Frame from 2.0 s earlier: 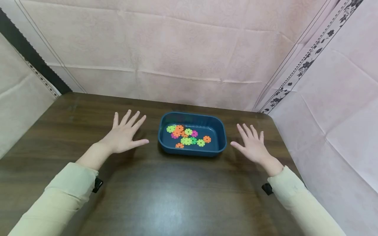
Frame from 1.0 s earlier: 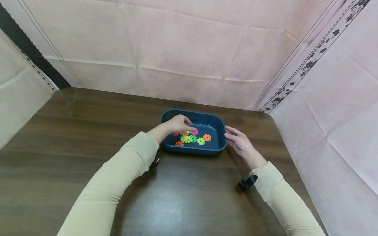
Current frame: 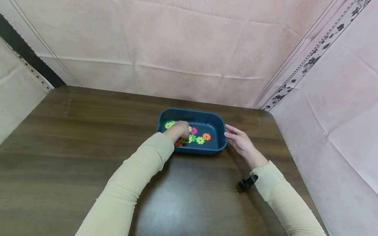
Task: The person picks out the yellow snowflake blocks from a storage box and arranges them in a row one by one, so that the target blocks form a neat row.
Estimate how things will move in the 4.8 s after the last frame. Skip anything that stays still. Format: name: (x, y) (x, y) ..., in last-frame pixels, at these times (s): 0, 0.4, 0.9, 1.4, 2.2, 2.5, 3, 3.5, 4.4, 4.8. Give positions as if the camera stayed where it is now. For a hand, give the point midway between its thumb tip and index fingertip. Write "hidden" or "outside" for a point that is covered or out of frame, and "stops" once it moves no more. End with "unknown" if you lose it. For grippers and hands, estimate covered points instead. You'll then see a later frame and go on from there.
yellow snowflake block: (188, 140) (189, 137) (190, 134) (188, 121) (145, 110) (137, 119) (138, 130) (139, 134) hidden hidden
left hand: (187, 137) (185, 134) (187, 133) (185, 119) (142, 109) (134, 117) (135, 128) (136, 132) (184, 111) (187, 119)

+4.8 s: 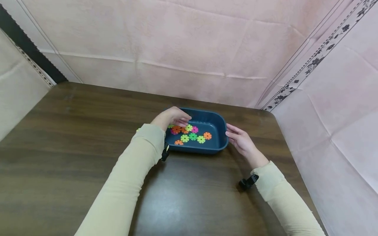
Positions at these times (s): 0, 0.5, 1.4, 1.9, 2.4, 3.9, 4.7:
yellow snowflake block: (189, 128) (189, 128) (189, 128) (187, 126) (188, 125) (139, 111) (125, 128)
left hand: (189, 118) (186, 122) (187, 127) (184, 125) (184, 124) (137, 109) (123, 125)

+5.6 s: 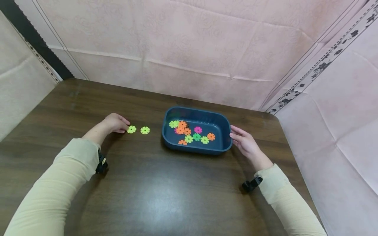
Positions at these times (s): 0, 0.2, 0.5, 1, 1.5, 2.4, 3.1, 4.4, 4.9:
yellow snowflake block: (189, 139) (189, 139) (189, 139) (189, 139) (189, 139) (190, 141) (191, 137) (158, 110) (127, 117)
left hand: (128, 127) (134, 119) (159, 107) (188, 123) (189, 132) (191, 138) (190, 137) (156, 108) (126, 114)

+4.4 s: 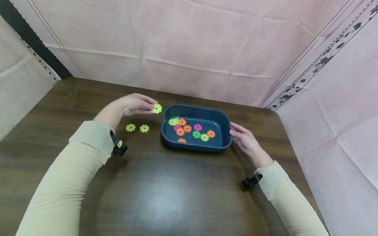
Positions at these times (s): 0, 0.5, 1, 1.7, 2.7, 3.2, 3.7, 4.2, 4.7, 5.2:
yellow snowflake block: (157, 108) (126, 116) (120, 124) (121, 126) stops
left hand: (154, 106) (124, 113) (118, 122) (119, 123) (186, 107) (203, 119) (205, 132) (204, 136) stops

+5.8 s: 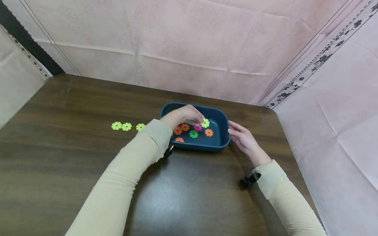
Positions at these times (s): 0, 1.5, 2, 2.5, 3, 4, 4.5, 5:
yellow snowflake block: (205, 123) (120, 108) (105, 121) (107, 126) stops
left hand: (203, 121) (118, 106) (105, 118) (105, 122) (113, 107) (178, 105) (178, 111) (177, 123)

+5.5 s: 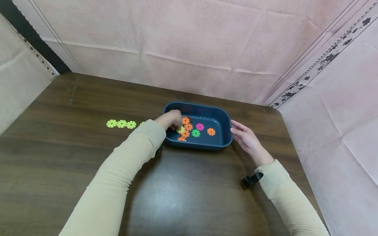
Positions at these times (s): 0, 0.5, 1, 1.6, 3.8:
yellow snowflake block: (180, 130) (183, 129) (186, 125) (168, 104) hidden
left hand: (179, 124) (181, 125) (185, 122) (164, 102) unknown

